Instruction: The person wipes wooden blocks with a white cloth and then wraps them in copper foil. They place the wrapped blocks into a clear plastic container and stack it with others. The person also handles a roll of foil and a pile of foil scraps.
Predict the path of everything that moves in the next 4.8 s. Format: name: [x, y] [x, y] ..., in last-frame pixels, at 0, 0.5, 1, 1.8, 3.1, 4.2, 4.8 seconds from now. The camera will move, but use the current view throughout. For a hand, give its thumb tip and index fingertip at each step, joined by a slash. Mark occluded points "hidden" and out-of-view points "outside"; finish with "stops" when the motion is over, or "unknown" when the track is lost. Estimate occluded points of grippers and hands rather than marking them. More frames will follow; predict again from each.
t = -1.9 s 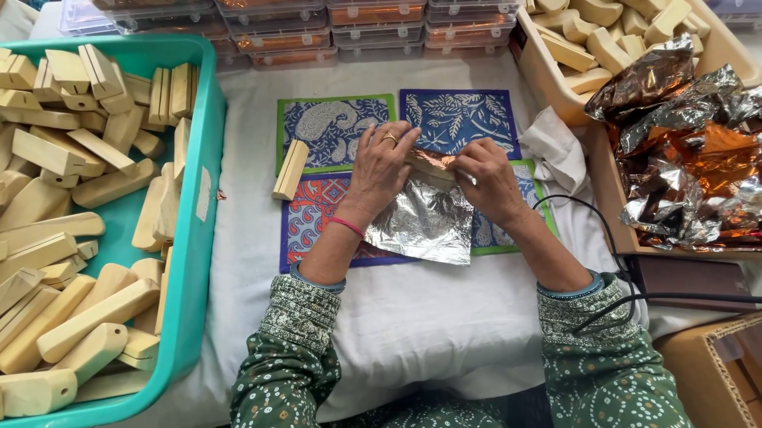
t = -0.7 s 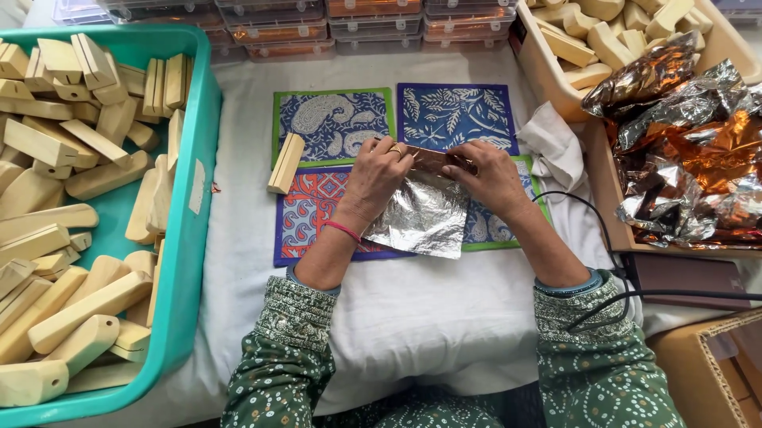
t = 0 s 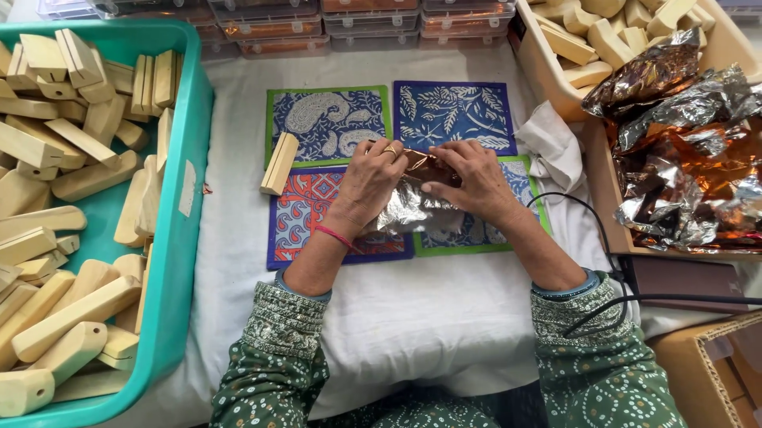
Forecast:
left hand: [391, 170]/[399, 163] [406, 181]/[389, 170] [411, 165]/[407, 143] [406, 169]/[406, 140] [395, 179]/[391, 141] [401, 176]/[406, 155] [374, 168]/[385, 145]
right hand: [424, 193]/[432, 150] [431, 184]/[438, 155] [446, 178]/[446, 143] [453, 178]/[451, 145] [443, 176]/[439, 149] [445, 174]/[450, 166] [439, 181]/[442, 167]

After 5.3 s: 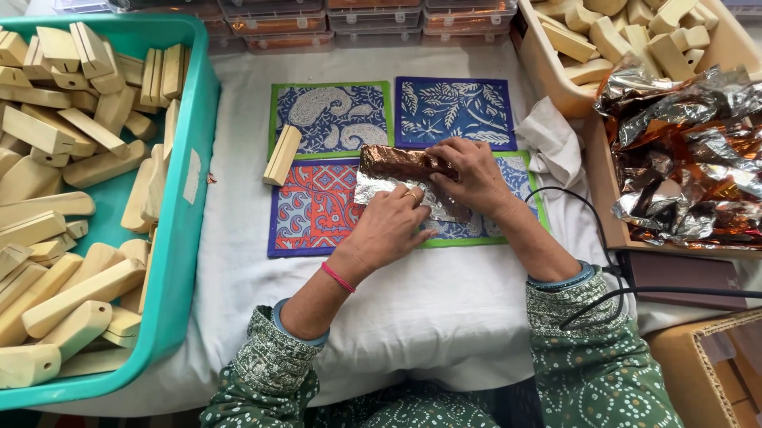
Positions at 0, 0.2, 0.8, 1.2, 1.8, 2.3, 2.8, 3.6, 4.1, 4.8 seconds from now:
dark copper foil sheet: [405, 174] [410, 175] [418, 179] [414, 181] [416, 185] [417, 181] [415, 188] [398, 173] [250, 140] [247, 140]
left hand: [435, 237]/[419, 218] [431, 239]/[422, 216] [395, 170]/[394, 151] [391, 179]/[394, 153] [387, 179]/[397, 171] [399, 193]/[395, 160] [397, 210]/[395, 177] [374, 195]/[367, 176] [252, 170]/[241, 176] [255, 169]/[221, 150]
right hand: [432, 178]/[430, 151] [440, 163]/[442, 141] [436, 178]/[442, 162] [437, 179]/[434, 157] [431, 184]/[432, 168] [433, 192]/[432, 168] [436, 196]/[433, 174] [444, 174]/[440, 145] [439, 177]/[437, 154] [438, 179]/[436, 159]

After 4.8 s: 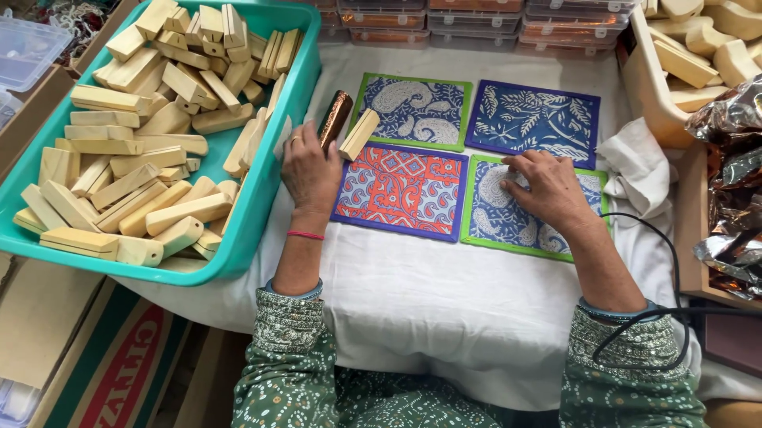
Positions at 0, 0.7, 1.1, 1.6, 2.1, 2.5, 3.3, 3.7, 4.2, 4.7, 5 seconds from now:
dark copper foil sheet: [335, 119] [326, 136] stops
grooved wooden block: [358, 134] [395, 134] [499, 162] [499, 161] [487, 161] hidden hidden hidden hidden hidden hidden
orange and silver foil sheet: [726, 113] [726, 113] [726, 113] outside [557, 89] [472, 138] [464, 151] [466, 160] [469, 164] [455, 174] [452, 175]
left hand: [336, 145]/[312, 124] [382, 153]/[374, 127] [474, 173]/[484, 141] [475, 178]/[481, 148] [448, 125]/[460, 120] [420, 113]/[404, 105] [480, 190]/[466, 134] [484, 184]/[464, 135] [483, 184]/[464, 135] [487, 182]/[484, 143] [488, 183]/[484, 147]
right hand: [503, 185]/[505, 165] [512, 178]/[514, 157] [601, 122]/[613, 117] [692, 114]/[710, 114] [508, 155]/[510, 151] [481, 187]/[479, 192] [485, 176]/[502, 152] [507, 166]/[511, 146] [516, 156]/[522, 147] [522, 153]/[522, 144] [509, 175]/[506, 148]

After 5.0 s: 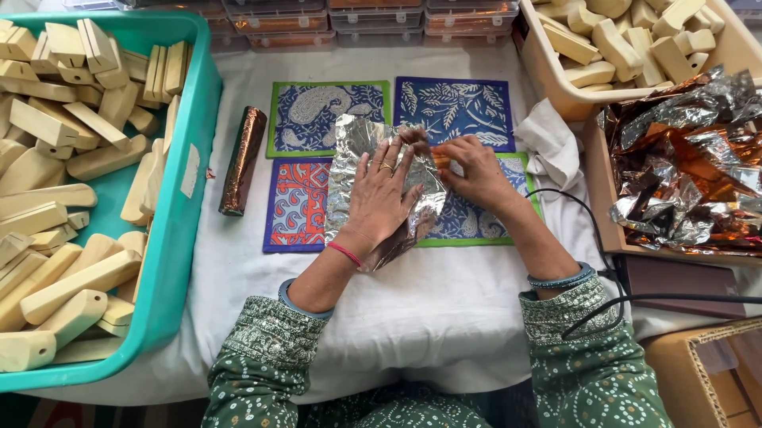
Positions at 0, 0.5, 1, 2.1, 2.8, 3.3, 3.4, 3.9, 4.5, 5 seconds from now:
grooved wooden block: hidden [460, 104] [419, 151] [411, 160] [416, 163] [416, 163] [416, 163] [416, 163] [420, 171] [415, 178]
orange and silver foil sheet: [387, 185] [394, 188] [398, 198] [395, 201] [396, 199] [398, 199] [398, 197] [406, 208] [402, 216] [400, 212]
left hand: [423, 185]/[411, 149] [435, 195]/[429, 158] [434, 197]/[423, 163] [434, 246]/[427, 204] [433, 243]/[427, 205] [431, 241]/[425, 208] [428, 227]/[420, 201] [405, 176]/[408, 153] [401, 179]/[419, 129] [383, 171]/[390, 168]
right hand: [440, 173]/[432, 147] [476, 130]/[481, 116] [435, 167]/[438, 149] [431, 176]/[433, 155] [450, 150]/[447, 146] [444, 149]/[444, 142] [442, 149]/[442, 145] [443, 149]/[442, 145] [446, 172]/[443, 164] [444, 183]/[445, 177]

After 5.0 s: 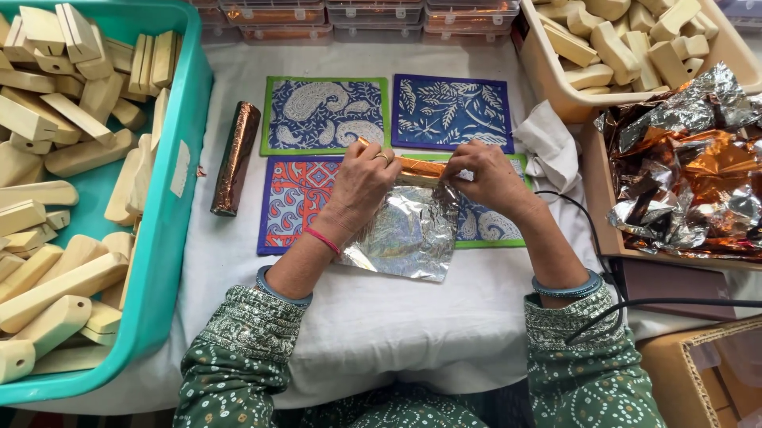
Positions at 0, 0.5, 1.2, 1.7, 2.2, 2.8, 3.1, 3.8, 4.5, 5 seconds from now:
left hand: [384, 171]/[391, 168] [388, 178]/[393, 174] [358, 160]/[372, 154] [373, 153]/[370, 144] [395, 178]/[393, 158] [395, 173]/[397, 145] [395, 178]/[401, 134] [383, 175]/[364, 118] [397, 170]/[398, 142] [394, 170]/[391, 155]
right hand: [446, 184]/[447, 178] [430, 172]/[436, 162] [432, 176]/[432, 167] [433, 177]/[433, 167] [433, 178]/[436, 167] [432, 176]/[435, 152] [430, 183]/[431, 159] [427, 185]/[429, 158] [429, 190]/[428, 166] [430, 183]/[431, 161]

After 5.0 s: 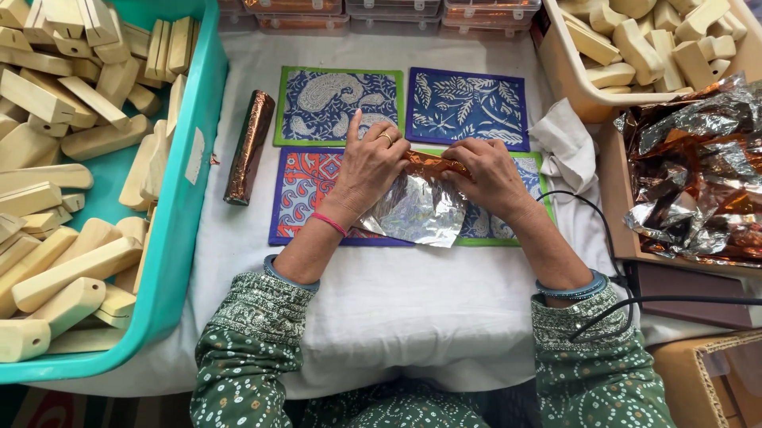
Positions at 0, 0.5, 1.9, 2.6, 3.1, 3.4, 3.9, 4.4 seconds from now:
orange and silver foil sheet: [419, 200] [422, 196] [422, 194] [423, 193] [423, 193] [416, 193] [409, 187] [408, 170]
left hand: [407, 164]/[405, 149] [402, 171]/[406, 157] [404, 174]/[400, 159] [404, 173]/[400, 156] [403, 172]/[399, 156] [403, 171]/[400, 154] [375, 160]/[374, 159] [427, 233]/[422, 204]
right hand: [443, 179]/[446, 156] [437, 176]/[440, 155] [486, 157]/[484, 153] [488, 157]/[489, 156] [487, 145]/[492, 138] [435, 179]/[437, 156] [434, 176]/[442, 163] [442, 169]/[449, 157]

